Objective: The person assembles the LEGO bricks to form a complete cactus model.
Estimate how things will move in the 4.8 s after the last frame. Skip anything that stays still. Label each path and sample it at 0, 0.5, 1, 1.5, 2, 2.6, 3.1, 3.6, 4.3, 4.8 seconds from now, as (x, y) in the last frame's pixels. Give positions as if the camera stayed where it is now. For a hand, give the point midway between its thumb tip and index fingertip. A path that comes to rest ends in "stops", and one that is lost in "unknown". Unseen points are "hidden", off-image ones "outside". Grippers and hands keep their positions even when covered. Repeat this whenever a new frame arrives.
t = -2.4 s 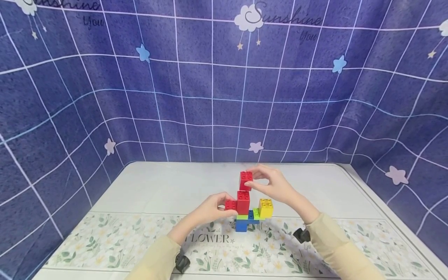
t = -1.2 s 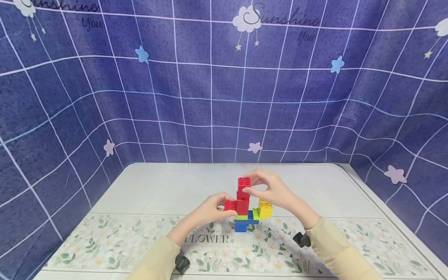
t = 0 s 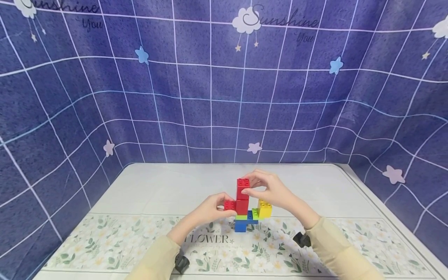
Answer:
left hand: (231, 209) (231, 209) (231, 208) (231, 208) (231, 208) (231, 208) (231, 209) (230, 206) (217, 192) (211, 192)
right hand: (238, 187) (238, 187) (238, 187) (238, 188) (239, 188) (238, 188) (236, 195) (234, 197) stops

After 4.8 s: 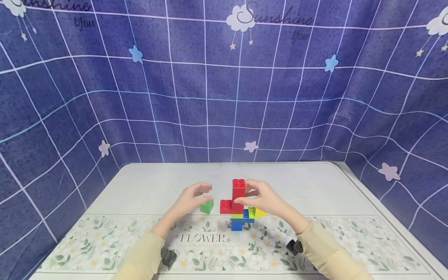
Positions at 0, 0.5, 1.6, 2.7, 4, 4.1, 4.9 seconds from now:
green square LEGO brick: (207, 206) (207, 206) (208, 205) (213, 195) (219, 198) stops
left hand: (208, 191) (206, 196) (207, 201) (209, 187) (217, 195) stops

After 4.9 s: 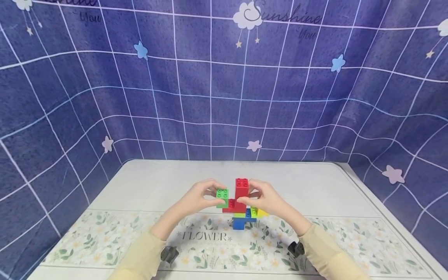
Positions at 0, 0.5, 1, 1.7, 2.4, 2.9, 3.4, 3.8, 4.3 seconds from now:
red square LEGO brick: (242, 188) (241, 188) (242, 184) (241, 178) (240, 172) (238, 169) (237, 171) (236, 176) (236, 179)
green square LEGO brick: (222, 198) (222, 197) (223, 195) (223, 190) (223, 185) (222, 183) (221, 184) (222, 187) (222, 188)
multicolored LEGO cactus model: (241, 212) (241, 212) (240, 209) (241, 205) (240, 200) (239, 197) (237, 198) (237, 200) (237, 201)
left hand: (221, 196) (221, 196) (222, 193) (222, 190) (221, 188) (219, 184) (218, 185) (219, 188) (218, 191)
right hand: (234, 196) (234, 197) (241, 197) (253, 201) (252, 197) (252, 195) (251, 195) (250, 197) (249, 199)

